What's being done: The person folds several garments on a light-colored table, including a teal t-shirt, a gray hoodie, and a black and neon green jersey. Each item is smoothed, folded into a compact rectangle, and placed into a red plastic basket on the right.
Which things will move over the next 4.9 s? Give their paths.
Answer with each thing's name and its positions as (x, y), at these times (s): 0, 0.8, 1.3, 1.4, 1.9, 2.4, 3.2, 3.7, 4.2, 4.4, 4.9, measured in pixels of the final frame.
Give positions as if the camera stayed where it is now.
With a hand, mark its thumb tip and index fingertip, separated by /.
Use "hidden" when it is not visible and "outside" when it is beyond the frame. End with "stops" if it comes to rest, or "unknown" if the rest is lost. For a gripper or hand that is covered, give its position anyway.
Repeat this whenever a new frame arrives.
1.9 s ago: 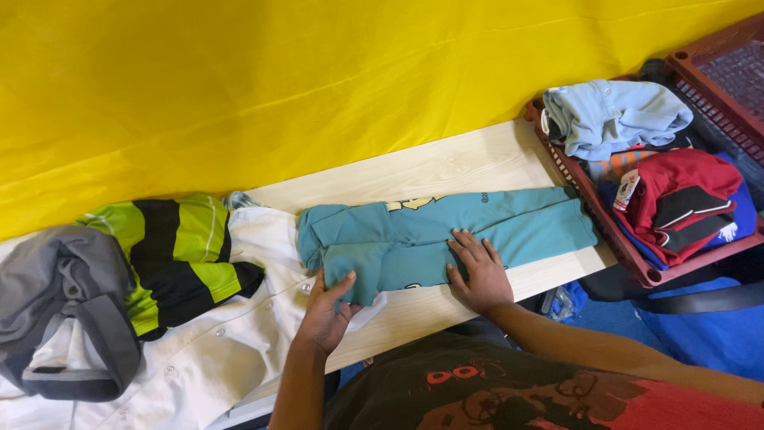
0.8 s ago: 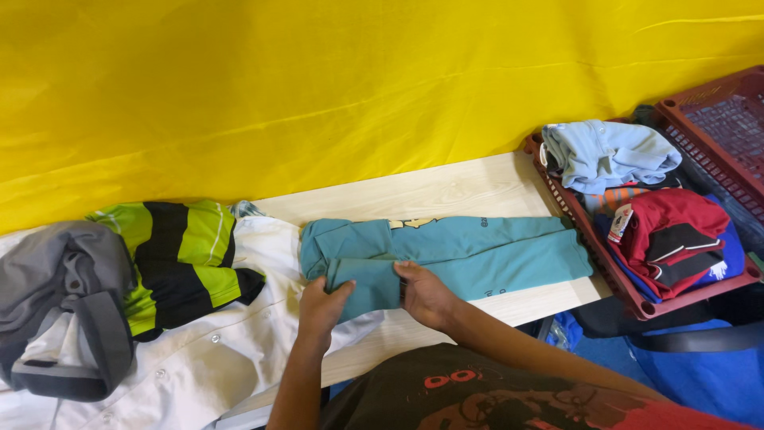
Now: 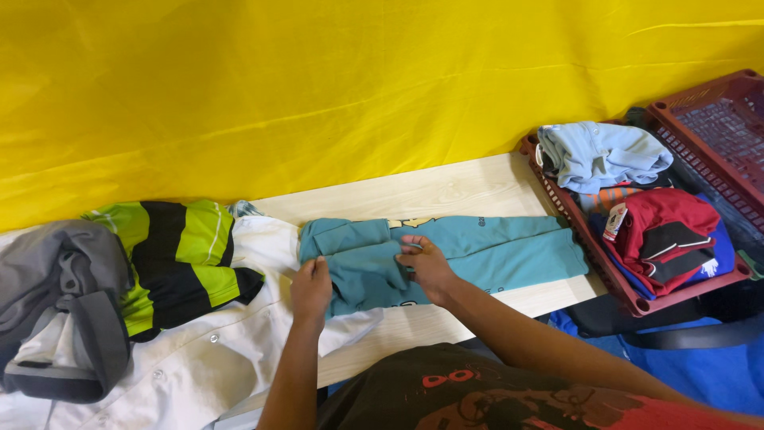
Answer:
teal printed t-shirt: (448, 254) (427, 257) (433, 261) (436, 262) (442, 261) (442, 253) (496, 265) (518, 267) (519, 267) (517, 269) (500, 269)
left hand: (323, 256)/(325, 273) (332, 281)/(288, 275) (348, 265)/(313, 265) (343, 268)/(317, 266) (355, 258)/(333, 253) (429, 254)/(408, 235) (466, 281)/(468, 267) (445, 245)/(449, 223) (463, 284)/(460, 267) (461, 278)/(455, 253) (440, 263)/(423, 247)
right hand: (397, 257)/(402, 243) (357, 293)/(360, 254) (363, 284)/(358, 256) (366, 279)/(358, 258) (381, 261)/(368, 247) (419, 245)/(387, 255) (600, 234)/(582, 246) (465, 249)/(475, 219) (483, 261)/(487, 238) (481, 260)/(483, 236) (474, 269)/(480, 243)

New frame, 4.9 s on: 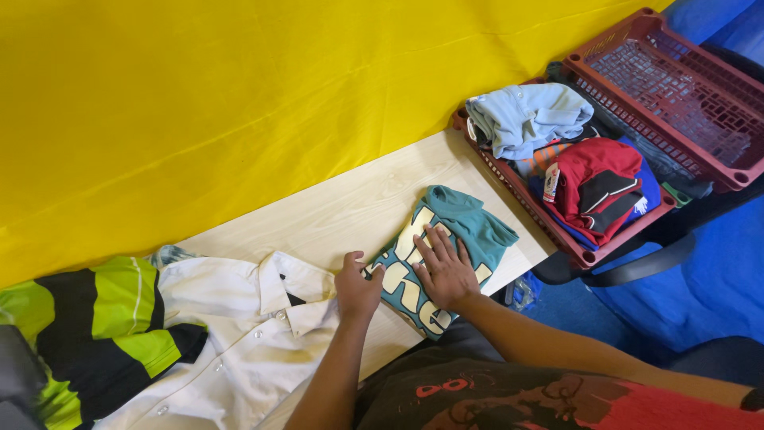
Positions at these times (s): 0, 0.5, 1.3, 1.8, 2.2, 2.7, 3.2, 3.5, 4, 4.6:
teal printed t-shirt: (442, 257) (439, 251) (436, 244) (428, 246) (432, 245) (417, 262) (421, 264) (425, 276) (419, 264) (423, 269)
left hand: (382, 267)/(361, 254) (381, 266)/(364, 256) (369, 263)/(337, 275) (392, 279)/(387, 288) (400, 277)/(395, 274) (422, 239)/(397, 234) (415, 244)/(398, 226) (413, 268)/(403, 244) (404, 263)/(397, 236) (414, 268)/(393, 250)
right hand: (416, 265)/(416, 236) (415, 260)/(413, 231) (417, 259)/(411, 226) (408, 266)/(403, 232) (400, 245)/(382, 243) (422, 214)/(387, 242) (431, 248)/(416, 230) (415, 244)/(410, 219) (404, 250)/(399, 224) (410, 256)/(390, 243)

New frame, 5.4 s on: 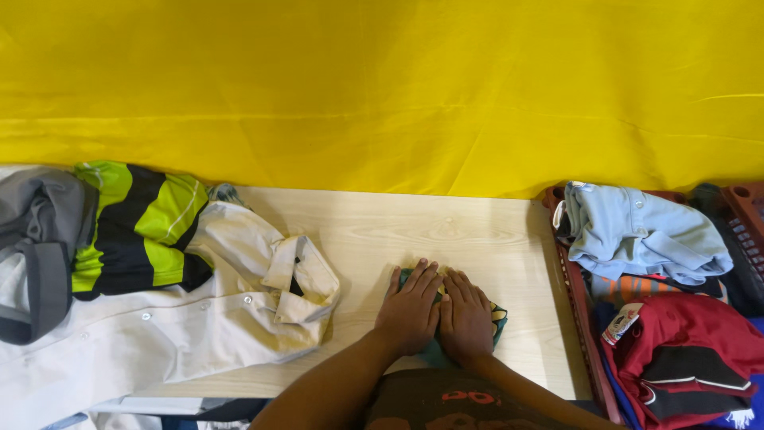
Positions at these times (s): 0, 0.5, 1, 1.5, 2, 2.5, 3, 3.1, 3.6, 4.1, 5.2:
teal printed t-shirt: (446, 314) (446, 307) (445, 319) (444, 325) (448, 331) (441, 331) (441, 328) (442, 328) (442, 330) (434, 336) (451, 341)
left hand: (439, 303)/(439, 275) (440, 301)/(438, 274) (437, 305)/(437, 276) (438, 312)/(437, 282) (424, 321)/(422, 281) (424, 301)/(408, 284) (417, 286)/(408, 285) (417, 287)/(409, 286) (418, 293)/(405, 281) (414, 285)/(412, 277) (431, 301)/(421, 288)
right hand: (447, 298)/(446, 276) (446, 296)/(445, 274) (444, 299)/(443, 278) (449, 302)/(453, 282) (445, 312)/(462, 286) (438, 312)/(458, 286) (440, 312)/(454, 286) (439, 312)/(455, 287) (435, 316)/(461, 288) (429, 321)/(463, 304) (451, 322)/(458, 318)

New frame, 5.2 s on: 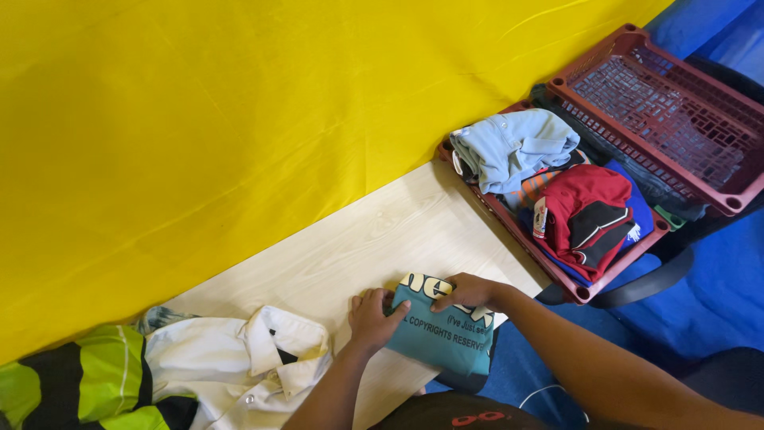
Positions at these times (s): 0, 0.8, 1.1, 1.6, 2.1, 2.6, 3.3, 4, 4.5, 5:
teal printed t-shirt: (442, 325) (441, 322) (417, 321) (389, 308) (385, 304) stops
left hand: (409, 305)/(393, 298) (410, 310)/(397, 296) (386, 300)/(370, 291) (359, 289)/(338, 280) (352, 283)/(333, 278) stops
right hand: (435, 312)/(434, 303) (435, 311)/(435, 297) (409, 310)/(409, 294) (375, 299)/(379, 283) (373, 293)/(375, 281) stops

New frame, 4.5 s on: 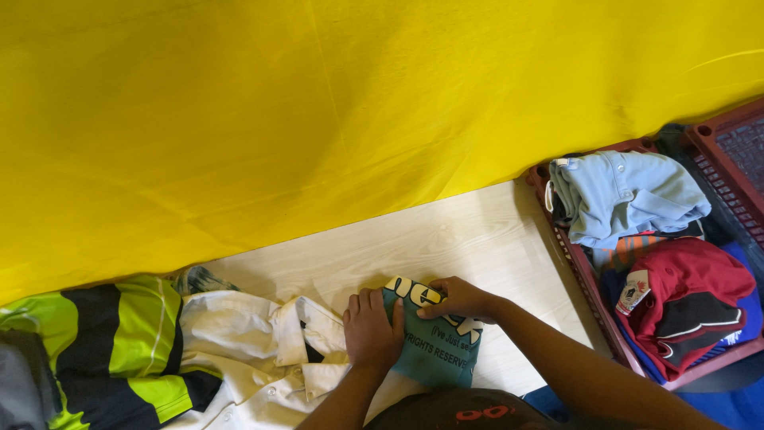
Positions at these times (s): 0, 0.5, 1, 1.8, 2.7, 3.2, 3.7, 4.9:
teal printed t-shirt: (431, 332) (431, 333) (432, 335) (432, 337) (435, 340) (437, 342) (444, 354) (529, 326)
left hand: (400, 303)/(383, 292) (400, 302)/(383, 292) (400, 301)/(382, 290) (401, 303)/(382, 292) (401, 303)/(384, 294) (404, 304)/(386, 296) (413, 310)/(393, 296) (412, 344)/(406, 305)
right hand: (421, 318)/(422, 304) (420, 318)/(422, 303) (420, 317)/(421, 305) (420, 318)/(421, 306) (422, 318)/(420, 306) (423, 319)/(423, 307) (433, 333)/(424, 304) (542, 301)/(525, 304)

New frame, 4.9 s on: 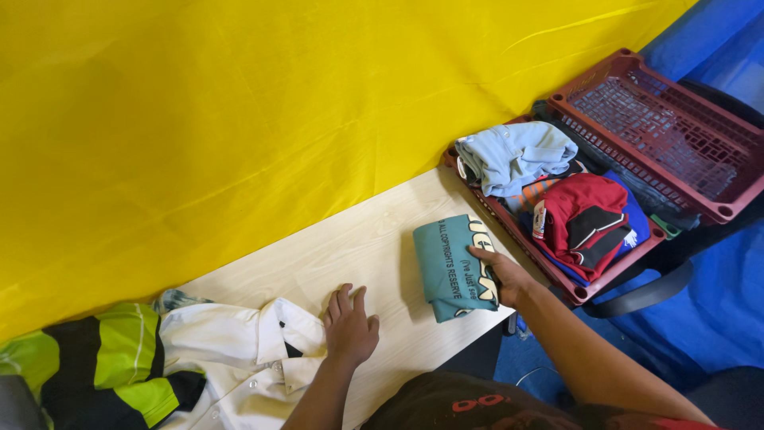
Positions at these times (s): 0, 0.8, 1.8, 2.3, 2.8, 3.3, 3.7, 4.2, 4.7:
teal printed t-shirt: (456, 266) (585, 209) stops
gray collared garment: outside outside outside outside (196, 387) (202, 388) (253, 358) (276, 342) (327, 313)
left hand: (374, 319)/(361, 288) (376, 330)/(366, 296) outside outside (388, 338)/(387, 344) (209, 400)/(191, 415) (323, 357)/(328, 366) (371, 270)/(378, 279) (243, 319)/(273, 308)
right hand: (469, 249)/(460, 258) (575, 221)/(622, 228) (400, 344)/(376, 306) (399, 344)/(373, 308) (400, 342)/(379, 299) (374, 342)/(363, 294) (436, 293)/(422, 291) (382, 305)/(372, 297) (426, 276)/(417, 271)

